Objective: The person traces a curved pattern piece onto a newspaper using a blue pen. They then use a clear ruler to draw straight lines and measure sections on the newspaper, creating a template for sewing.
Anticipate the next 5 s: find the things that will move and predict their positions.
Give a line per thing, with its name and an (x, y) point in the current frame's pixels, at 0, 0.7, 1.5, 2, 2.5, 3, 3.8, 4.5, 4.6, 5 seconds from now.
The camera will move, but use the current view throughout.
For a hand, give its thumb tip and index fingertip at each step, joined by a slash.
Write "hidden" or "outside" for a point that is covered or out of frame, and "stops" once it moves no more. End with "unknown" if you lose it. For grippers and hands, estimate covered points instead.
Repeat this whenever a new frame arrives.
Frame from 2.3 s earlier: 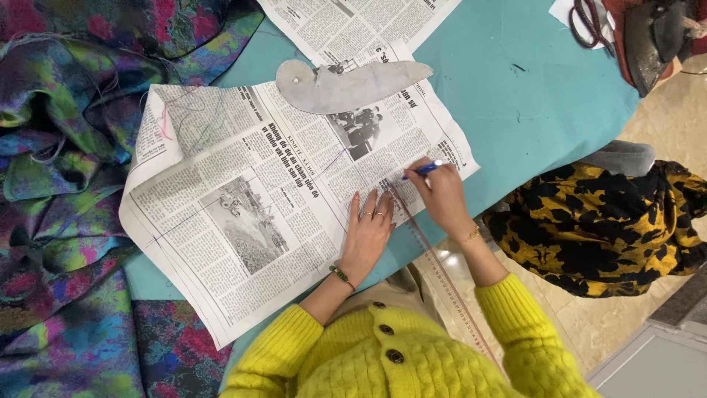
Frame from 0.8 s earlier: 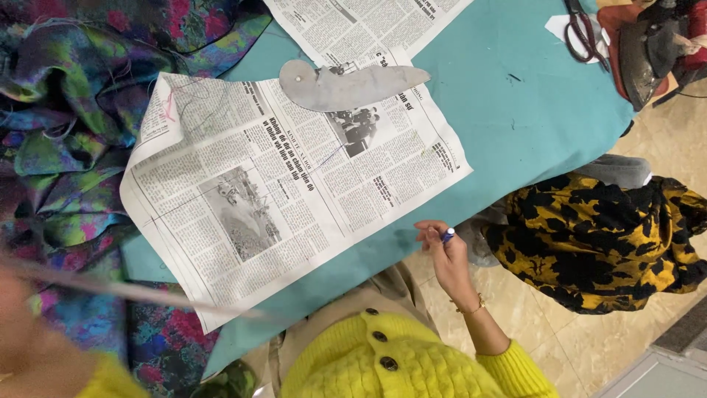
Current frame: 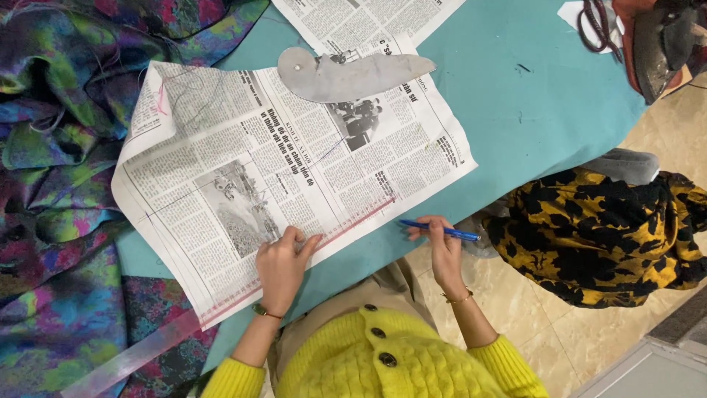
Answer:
clear ruler with red markings: (234, 296) (232, 290) (233, 289) (232, 288) (233, 286) (209, 278) (283, 295) (315, 158) (316, 150) (321, 167)
blue pen: (440, 229) (435, 225) (400, 219) (395, 217) (398, 214) (414, 129) (462, 154) (415, 235) (405, 246) (412, 282)
left hand: (322, 241)/(301, 245) (321, 236)/(299, 239) (321, 236)/(297, 239) (320, 235)/(300, 238) (322, 235)/(300, 239) (299, 218)/(275, 223) (343, 231)/(326, 239) (222, 33)/(228, 30) (234, 48)/(244, 63) (288, 107)/(256, 93)
right hand: (437, 219)/(417, 222) (412, 218)/(416, 216) (379, 217)/(384, 215) (374, 217)/(379, 216) (376, 217)/(378, 218) (392, 131)/(399, 117) (454, 147)/(435, 145) (391, 241)/(396, 235) (385, 247)/(393, 247) (396, 274)/(406, 280)

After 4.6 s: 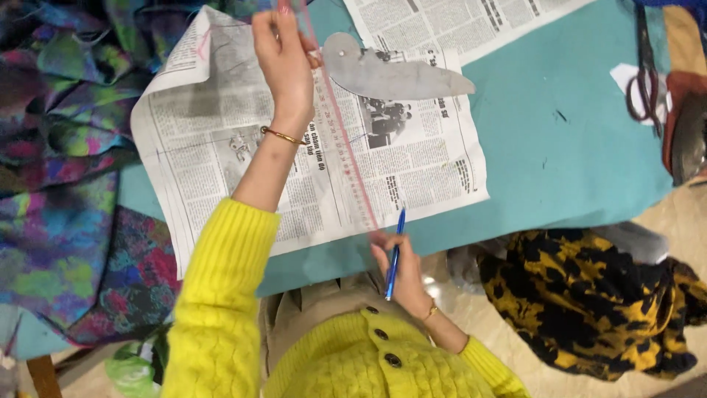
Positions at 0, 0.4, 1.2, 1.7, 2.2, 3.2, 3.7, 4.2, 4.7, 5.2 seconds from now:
clear ruler with red markings: (336, 133) (336, 153) stops
blue pen: (395, 252) (392, 290) (390, 288) (388, 289) (387, 288) (388, 286) (388, 287) (387, 288) (391, 288) (398, 214)
left hand: (285, 9)/(290, 27) (320, 86)/(294, 63) (353, 171)/(342, 136) (358, 170)/(343, 131) (353, 171)/(341, 127) (355, 171)/(341, 130) (356, 171)/(341, 132) (355, 171)/(341, 132) (354, 171)/(340, 133) (352, 182)/(342, 172)
right hand: (376, 248)/(383, 250) (379, 278)/(387, 287) (378, 276)/(383, 287) (376, 273)/(381, 284) (378, 277)/(384, 287) (376, 273)/(382, 284) (376, 274)/(381, 285) (376, 275)/(381, 286) (377, 274)/(384, 281) (379, 206)/(373, 195)

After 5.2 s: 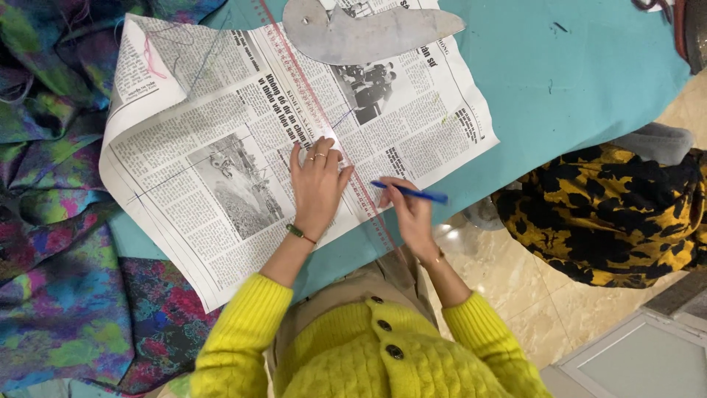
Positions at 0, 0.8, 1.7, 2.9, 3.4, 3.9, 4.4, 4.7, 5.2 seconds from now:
clear ruler with red markings: (327, 138) (327, 144) (325, 141) (409, 222) (425, 273) (418, 276) (413, 277) stops
blue pen: (410, 192) (406, 203) (398, 182) (448, 258) (467, 309) (443, 293) (436, 293) (435, 293) (461, 256)
left hand: (352, 168)/(339, 161) (352, 183)/(340, 162) (352, 182)/(341, 161) (451, 250)/(442, 231) (383, 229)/(362, 194) (378, 235)/(370, 202) stops
right hand: (388, 188)/(379, 179) (387, 204)/(379, 204) (380, 191)/(376, 196) (445, 259)/(444, 241) (455, 299)/(455, 308) (431, 284)/(426, 289) (426, 290)/(423, 296) (424, 287)/(423, 294) (449, 256)/(438, 263)

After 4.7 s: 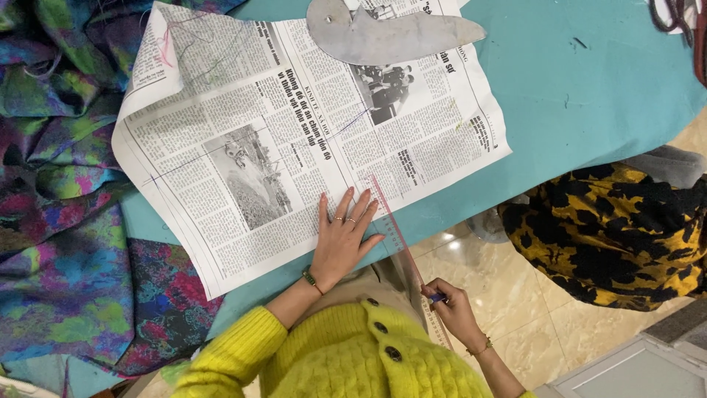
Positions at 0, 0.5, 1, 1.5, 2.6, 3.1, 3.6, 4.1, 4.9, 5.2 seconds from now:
clear ruler with red markings: (414, 279) (411, 279) (410, 279) (408, 277) (388, 176) stops
blue pen: (436, 297) (465, 262) (393, 164) (422, 166) (448, 144) (449, 152) (448, 152) (449, 154) (458, 147) (423, 153)
left hand: (384, 236)/(378, 199) (386, 236)/(376, 200) (387, 235)/(375, 202) (387, 235)/(375, 203) (353, 211)/(344, 186) (353, 209)/(346, 192) (353, 208)/(345, 193) (353, 209)/(345, 194) (389, 214)/(378, 188) (401, 220)/(389, 190)
right hand: (425, 290)/(424, 297) (452, 261)/(442, 267) (368, 170)/(371, 170) (398, 180)/(400, 181) (445, 156)/(449, 136) (441, 168)/(450, 142) (439, 168)/(449, 143) (440, 168)/(449, 143) (440, 149)/(431, 152) (403, 158)/(395, 156)

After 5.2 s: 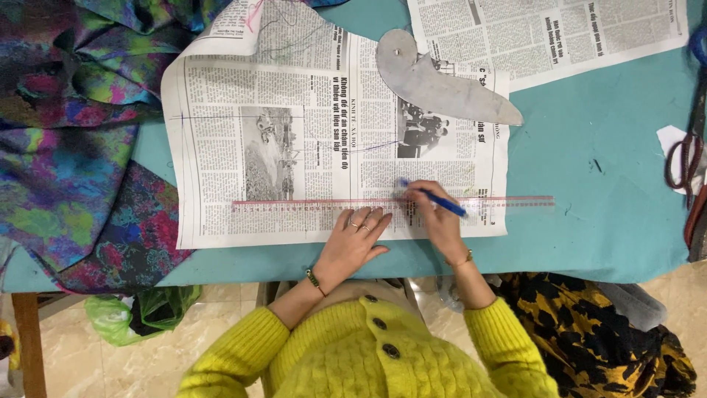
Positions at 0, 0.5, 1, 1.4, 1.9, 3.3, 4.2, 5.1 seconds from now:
clear ruler with red markings: (393, 206) (393, 206) (394, 206) (393, 206) (393, 206) (543, 173) (523, 109) (523, 109)
blue pen: (433, 198) (449, 219) (450, 217) (410, 189) (400, 184) (525, 161) (498, 108) (518, 241)
gray curved pattern template: (443, 91) (443, 91) (443, 91) (443, 91) (443, 91) (443, 91) (445, 90) (452, 220)
left hand: (388, 249)/(389, 218) (388, 248)/(390, 218) (388, 248)/(390, 218) (388, 247)/(390, 217) (389, 246)/(390, 217) (388, 242)/(389, 219) (388, 241)/(384, 221) (417, 269)/(419, 247)
right hand: (414, 194)/(408, 190) (426, 214)/(431, 212) (433, 211)/(430, 204) (394, 189)/(398, 192) (382, 184)/(389, 190) (517, 151)/(521, 152) (479, 133)/(496, 101) (496, 238)/(480, 232)

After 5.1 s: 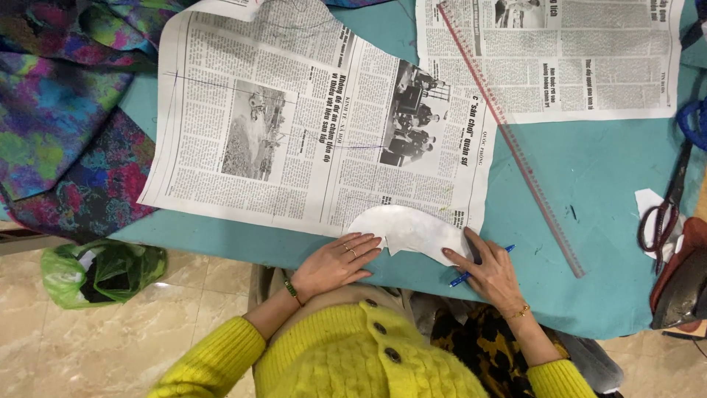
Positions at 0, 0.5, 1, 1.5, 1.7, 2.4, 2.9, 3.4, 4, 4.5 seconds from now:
blue pen: (479, 266) (465, 270) (464, 267) (463, 266) (463, 265) (461, 266) (464, 235) (423, 232) (424, 228) (421, 195)
right hand: (459, 261)/(445, 251) (447, 267)/(454, 238) (444, 266)/(453, 236) (443, 264)/(452, 234) (443, 264)/(452, 234) (442, 262)/(451, 234) (460, 238)/(443, 213) (397, 251)/(414, 237) (405, 241)/(409, 225) (408, 191)/(410, 198)

